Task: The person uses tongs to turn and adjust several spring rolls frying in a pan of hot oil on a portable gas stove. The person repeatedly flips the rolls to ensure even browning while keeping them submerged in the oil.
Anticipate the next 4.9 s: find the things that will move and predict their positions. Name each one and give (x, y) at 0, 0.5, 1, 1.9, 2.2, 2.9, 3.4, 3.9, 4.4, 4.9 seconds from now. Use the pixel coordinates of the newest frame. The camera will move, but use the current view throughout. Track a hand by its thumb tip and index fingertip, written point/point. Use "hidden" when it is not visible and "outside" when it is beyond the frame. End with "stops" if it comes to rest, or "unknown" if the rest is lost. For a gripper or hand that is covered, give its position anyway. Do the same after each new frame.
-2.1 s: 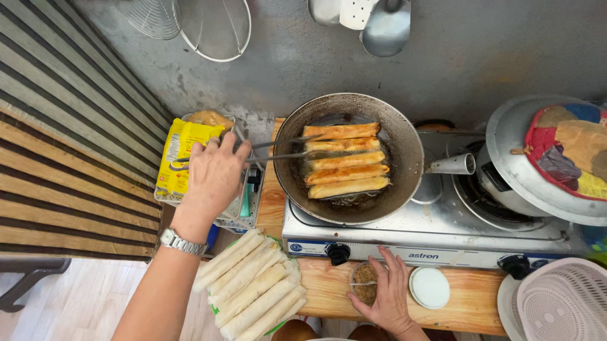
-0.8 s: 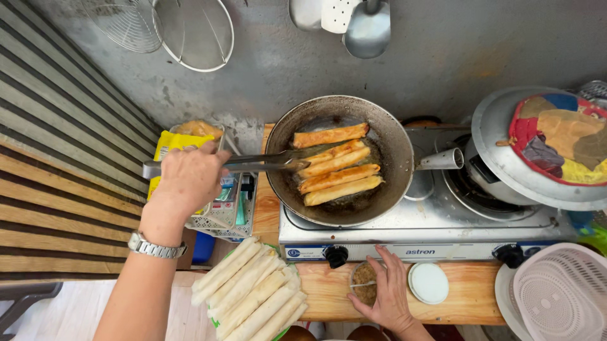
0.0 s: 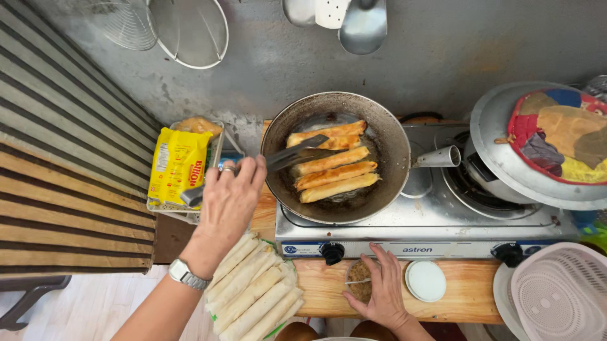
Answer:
metal tongs: (263, 167) (247, 178) (237, 147) (269, 180) (252, 160) (221, 147) (217, 184) (220, 164) (234, 169) (250, 168)
golden fried spring roll: (334, 143) (329, 149) (331, 154) (335, 149) (330, 151) (319, 152) (318, 155) (326, 152) (320, 151) (328, 155)
left hand: (245, 185)/(257, 158) (233, 196)/(241, 173) (218, 146)/(222, 139) (260, 196)/(266, 174) (233, 170)/(244, 156) (208, 152)/(209, 146) (198, 198)/(207, 174) (198, 163)/(203, 162) (215, 191)/(222, 169) (230, 179)/(244, 162)

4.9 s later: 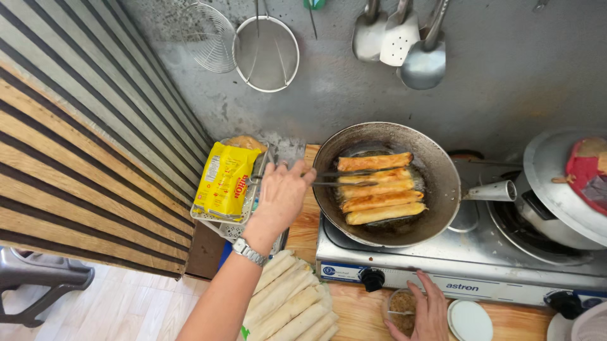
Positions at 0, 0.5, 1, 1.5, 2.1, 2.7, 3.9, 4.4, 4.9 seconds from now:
metal tongs: (318, 179) (311, 164) (323, 176) (308, 150) (338, 181) (331, 168) (326, 212) stops
golden fried spring roll: (375, 162) (375, 162) (381, 164) (372, 165) (382, 167) (394, 161) stops
left hand: (298, 186)/(312, 173) (289, 184)/(301, 159) (303, 188)/(317, 171) (291, 146)/(299, 141) (325, 196)/(330, 172) (317, 174)/(323, 160) (308, 223)/(317, 205) (308, 223)/(321, 204) (302, 224)/(317, 202)

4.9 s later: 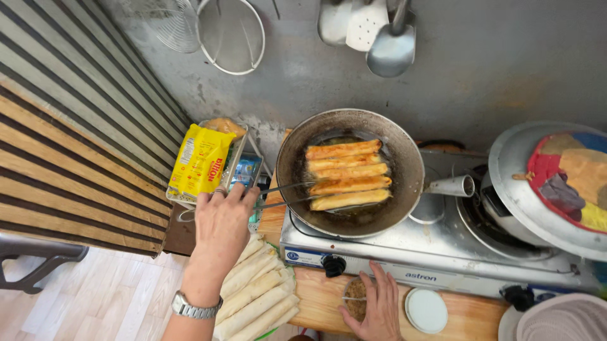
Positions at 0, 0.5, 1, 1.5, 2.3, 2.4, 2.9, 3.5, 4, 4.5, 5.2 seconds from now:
metal tongs: (266, 199) (248, 174) (252, 176) (255, 185) (256, 213) (245, 213) (249, 186) (252, 185) (264, 205) (245, 212) (299, 178)
golden fried spring roll: (350, 186) (345, 185) (352, 181) (349, 181) (347, 184) (347, 184) (346, 186) (350, 184) (350, 176) (326, 183) (367, 177)
left hand: (238, 213)/(255, 191) (230, 169)/(235, 164) (236, 173)/(240, 172) (236, 191)/(245, 182) (233, 235)/(248, 205) (230, 226)/(239, 202) (232, 191)/(235, 180) (247, 189)/(247, 181) (250, 222)/(254, 197) (229, 231)/(234, 222) (286, 183)/(287, 177)
right hand: (342, 307)/(364, 272) (341, 307)/(363, 273) (342, 306)/(363, 272) (341, 306)/(363, 271) (342, 306)/(364, 272) (342, 305)/(364, 272) (342, 306)/(364, 272) (343, 304)/(365, 271) (343, 303)/(364, 270) (345, 297)/(364, 265) (331, 278)/(346, 249)

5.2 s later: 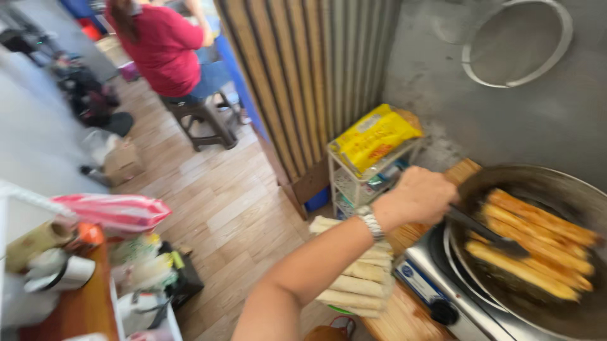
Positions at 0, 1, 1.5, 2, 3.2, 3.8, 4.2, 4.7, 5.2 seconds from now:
metal tongs: (460, 217) (434, 222) (427, 221) (409, 229) (409, 173) (431, 229) (440, 237) (436, 223) (439, 211)
golden fried spring roll: (541, 266) (478, 247) (475, 247) (467, 246) stops
golden fried spring roll: (522, 271) (522, 271) (522, 271) (522, 271) (473, 261) (475, 259) (475, 264) (473, 260) (455, 259)
left hand: (442, 212)/(446, 208) (416, 217)/(423, 217) (409, 215)/(421, 212) (384, 233)/(408, 220) (407, 162)/(399, 158) (402, 226)/(422, 216) (411, 230)/(432, 224) (415, 221)/(427, 213) (417, 209)/(433, 204)
right hand: (406, 321)/(444, 310) outside/(442, 336) outside/(446, 338) outside/(447, 338) outside/(441, 335) outside/(444, 336) stops

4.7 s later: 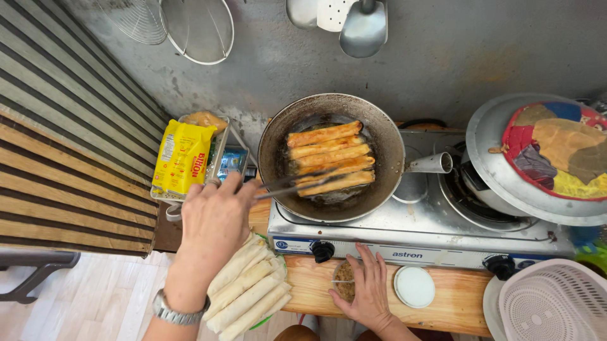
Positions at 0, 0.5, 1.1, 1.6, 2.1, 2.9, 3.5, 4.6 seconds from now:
metal tongs: (266, 190) (274, 174) (279, 202) (273, 198) (258, 203) (241, 161) (244, 161) (243, 176)
golden fried spring roll: (326, 147) (326, 147) (326, 147) (326, 147) (326, 147) (312, 154) (313, 154) (320, 153)
left hand: (248, 202)/(253, 188) (256, 185)/(266, 171) (257, 218)/(262, 199) (257, 218)/(254, 204) (254, 225)/(243, 217) (233, 167)/(231, 162) (236, 167)/(232, 163) (236, 185)/(231, 173)
right hand: (332, 290)/(350, 256) (331, 290)/(350, 256) (331, 290)/(350, 256) (331, 290)/(352, 255) (325, 291)/(352, 255) (316, 290)/(342, 255) (313, 288)/(343, 254) (325, 285)/(349, 255)

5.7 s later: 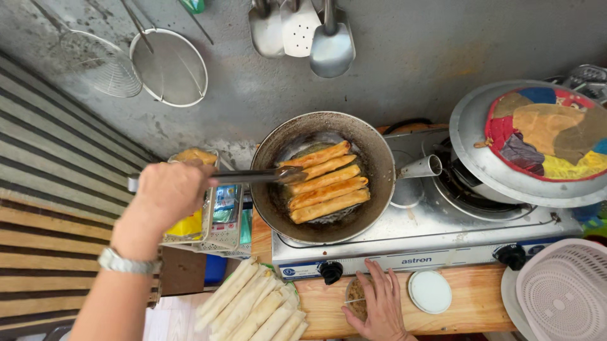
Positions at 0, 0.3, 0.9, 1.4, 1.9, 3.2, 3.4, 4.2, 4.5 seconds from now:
metal tongs: (226, 177) (215, 167) (243, 179) (255, 180) (253, 177) (268, 189) (246, 187) (242, 215) (227, 192)
left hand: (212, 183)/(202, 180) (202, 168)/(203, 164) (239, 189)/(233, 183) (247, 188)/(245, 182) (248, 187)/(243, 181) (251, 199)/(245, 192) (241, 193)/(236, 190) (235, 232)/(232, 212) (209, 196)/(210, 191)

